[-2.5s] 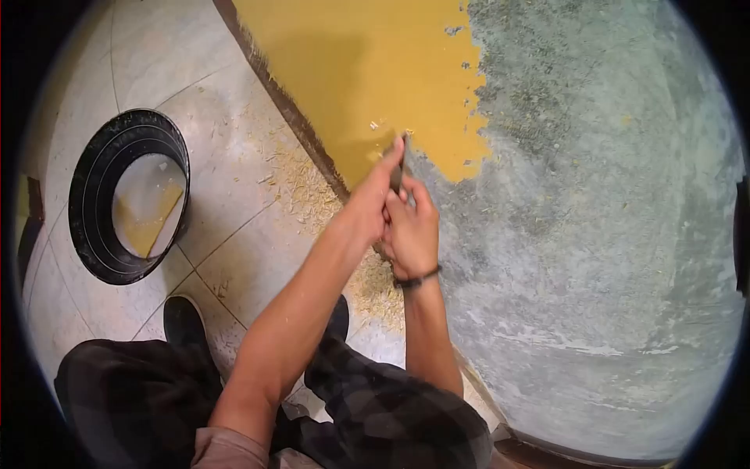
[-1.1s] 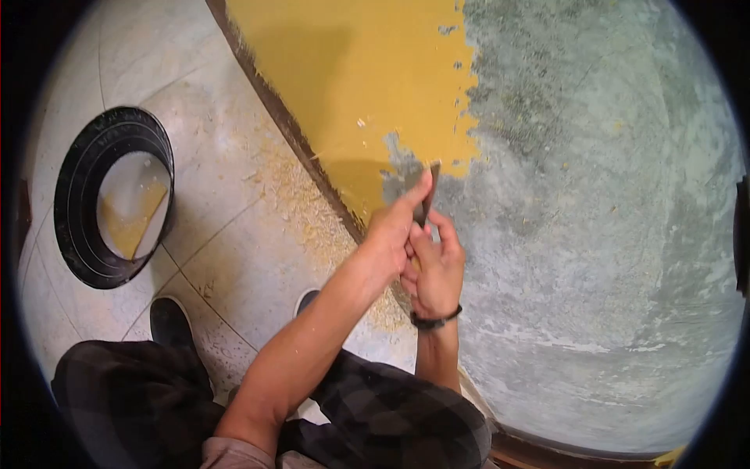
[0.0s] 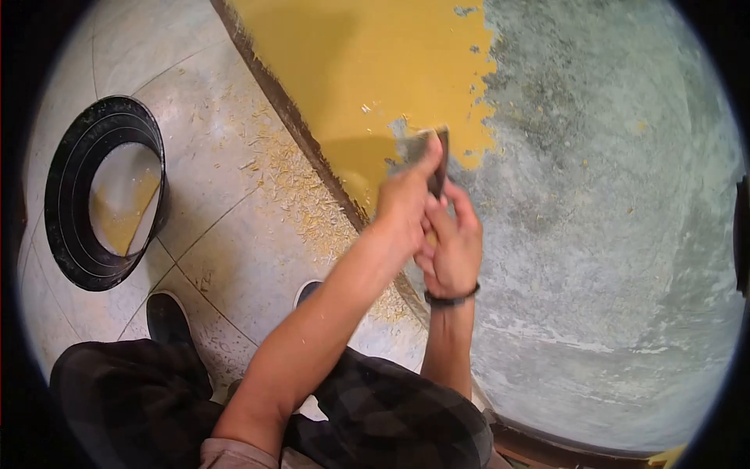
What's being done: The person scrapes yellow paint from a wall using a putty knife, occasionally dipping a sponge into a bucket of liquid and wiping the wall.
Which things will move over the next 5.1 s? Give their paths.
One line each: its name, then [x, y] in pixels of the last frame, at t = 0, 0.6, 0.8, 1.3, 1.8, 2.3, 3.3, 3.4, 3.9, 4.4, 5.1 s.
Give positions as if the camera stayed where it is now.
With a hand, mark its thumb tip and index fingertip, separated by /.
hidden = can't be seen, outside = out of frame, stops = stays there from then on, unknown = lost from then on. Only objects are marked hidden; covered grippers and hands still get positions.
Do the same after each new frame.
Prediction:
putty knife with wooden handle: [432, 197] [429, 205] [441, 218] [432, 190] [431, 184] [428, 189] [424, 207] [429, 210] [430, 216] [402, 172] [414, 254]
left hand: [435, 143]/[436, 182] [437, 146]/[433, 190] [445, 156]/[444, 199] [435, 137]/[436, 175] [431, 128]/[429, 172] [434, 130]/[434, 169] [428, 146]/[427, 177] [435, 151]/[433, 187] [437, 159]/[435, 187] [405, 118]/[410, 141] [420, 196]/[422, 233]
right hand: [431, 201]/[436, 184] [429, 207]/[433, 194] [436, 218]/[442, 201] [431, 194]/[433, 180] [434, 196]/[436, 183] [427, 195]/[431, 179] [418, 214]/[422, 200] [424, 213]/[430, 197] [424, 215]/[425, 200] [400, 182]/[404, 163] [413, 272]/[421, 244]

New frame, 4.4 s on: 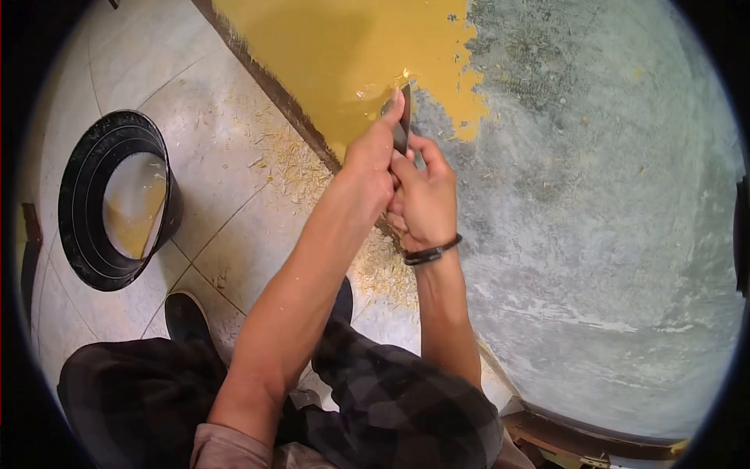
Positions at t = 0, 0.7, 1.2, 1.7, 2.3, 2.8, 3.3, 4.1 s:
putty knife with wooden handle: [400, 150] [420, 233] [485, 312] [557, 285] [464, 216] [464, 203] [460, 214] [465, 199]
left hand: [397, 97]/[407, 119] [421, 174]/[428, 212] [522, 283]/[506, 326] [561, 210]/[552, 251] [465, 154]/[470, 194] [466, 149]/[468, 182] [467, 161]/[466, 193] [463, 147]/[472, 172]
right hand: [397, 159]/[400, 140] [418, 251]/[426, 222] [464, 329]/[484, 289] [556, 346]/[573, 283] [462, 226]/[469, 192] [468, 215]/[470, 188] [462, 223]/[469, 197] [467, 199]/[472, 180]

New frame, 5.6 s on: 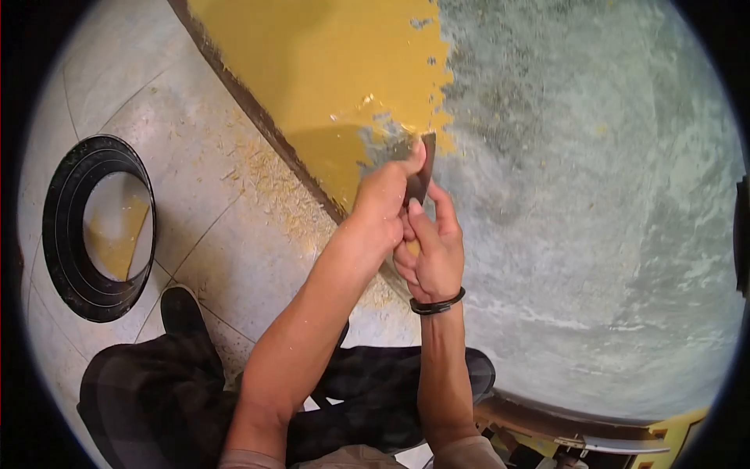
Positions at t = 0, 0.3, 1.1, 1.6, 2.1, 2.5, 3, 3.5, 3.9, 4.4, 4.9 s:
putty knife with wooden handle: [414, 202] [416, 199] [415, 202] [425, 218] [416, 191] [423, 194] [426, 186] [440, 210] [434, 200] [424, 201] [433, 221]
left hand: [416, 144]/[419, 175] [417, 142]/[421, 174] [424, 143]/[426, 171] [437, 154]/[434, 185] [425, 131]/[427, 158] [429, 134]/[427, 165] [435, 131]/[435, 159] [447, 142]/[449, 168] [438, 136]/[436, 165] [423, 139]/[425, 171] [434, 161]/[430, 201]
right hand: [417, 206]/[419, 185] [418, 206]/[422, 186] [417, 214]/[421, 194] [426, 222]/[430, 204] [417, 197]/[423, 176] [424, 200]/[430, 183] [430, 200]/[433, 181] [440, 217]/[444, 198] [431, 197]/[436, 181] [425, 207]/[425, 189] [435, 229]/[440, 206]

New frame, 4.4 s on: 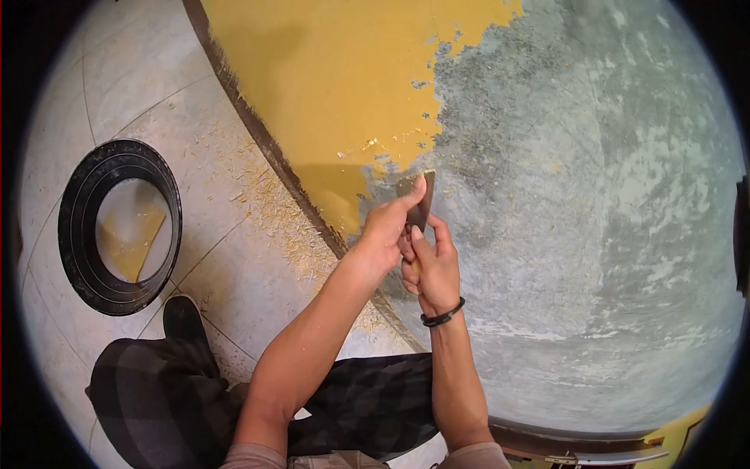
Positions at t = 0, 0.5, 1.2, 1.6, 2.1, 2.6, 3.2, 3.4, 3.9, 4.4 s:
putty knife with wooden handle: [416, 227] [423, 244] [421, 236] [414, 227] [422, 230] [418, 233] [441, 256] [454, 251] [448, 272] [363, 194]
left hand: [416, 178]/[417, 204] [425, 195]/[420, 228] [422, 190]/[425, 216] [414, 180]/[417, 206] [424, 178]/[424, 207] [425, 182]/[424, 211] [445, 212]/[446, 242] [452, 206]/[454, 238] [446, 233]/[449, 266] [343, 234]/[355, 234]
right hand: [417, 232]/[417, 218] [425, 250]/[429, 232] [420, 240]/[424, 231] [414, 230]/[419, 220] [419, 230]/[426, 220] [416, 235]/[422, 226] [442, 267]/[443, 249] [457, 258]/[455, 244] [448, 285]/[451, 266] [361, 202]/[369, 184]

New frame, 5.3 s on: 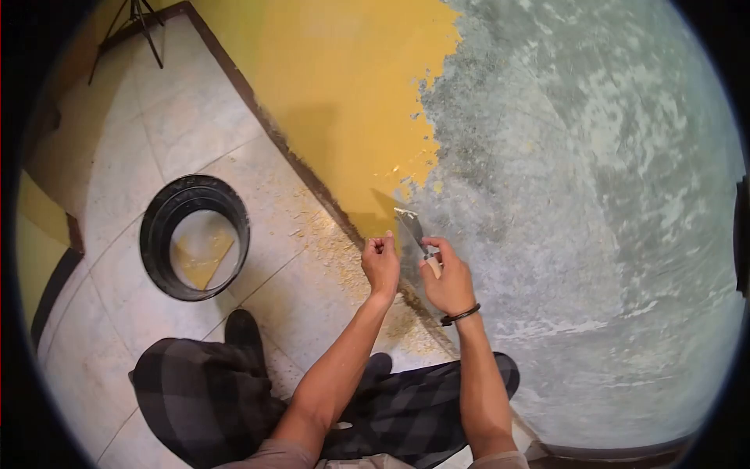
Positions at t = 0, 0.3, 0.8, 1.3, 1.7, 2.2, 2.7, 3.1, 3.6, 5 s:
putty knife with wooden handle: [422, 244] [376, 258] [202, 255] [203, 226] [401, 240] [438, 255] [408, 262] [401, 284] [406, 279] [406, 288]
left hand: [389, 233]/[390, 246] [342, 255]/[348, 265] [351, 246]/[357, 255] [321, 239]/[334, 247] [308, 256]/[312, 260] [284, 269]/[286, 275] [406, 262]/[404, 256] [401, 269]/[405, 279] [411, 277]/[403, 265] [403, 261]/[408, 271]
right hand: [423, 262]/[428, 240] [389, 275]/[388, 258] [204, 242]/[207, 239] [213, 226]/[213, 217] [414, 255]/[409, 242] [455, 262]/[449, 255] [406, 275]/[405, 263] [397, 291]/[403, 283] [401, 288]/[409, 283] [394, 293]/[398, 309]

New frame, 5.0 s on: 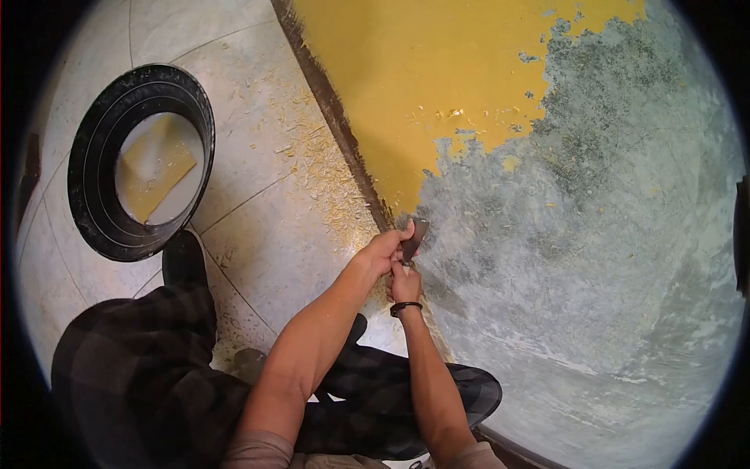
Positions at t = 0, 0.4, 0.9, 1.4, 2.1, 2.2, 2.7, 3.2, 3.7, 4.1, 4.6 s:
putty knife with wooden handle: [407, 254] [407, 250] [403, 251] [399, 234] [407, 252] [408, 246] [391, 259] [431, 257] [422, 265] [364, 215] [361, 213]
left hand: [414, 222]/[415, 234] [412, 216]/[415, 226] [408, 217]/[408, 231] [402, 202]/[406, 214] [413, 221]/[414, 231] [412, 212]/[416, 222] [393, 227]/[397, 245] [365, 217]/[372, 236] [417, 247]/[429, 262] [357, 201]/[370, 212] [356, 200]/[366, 210]
right hand: [391, 257]/[391, 277] [392, 250]/[399, 257] [391, 250]/[391, 258] [388, 234]/[388, 251] [396, 246]/[394, 255] [396, 235]/[398, 248] [378, 258]/[381, 267] [432, 269]/[446, 274] [426, 271]/[421, 288] [437, 450]/[475, 439] [334, 463]/[362, 448]

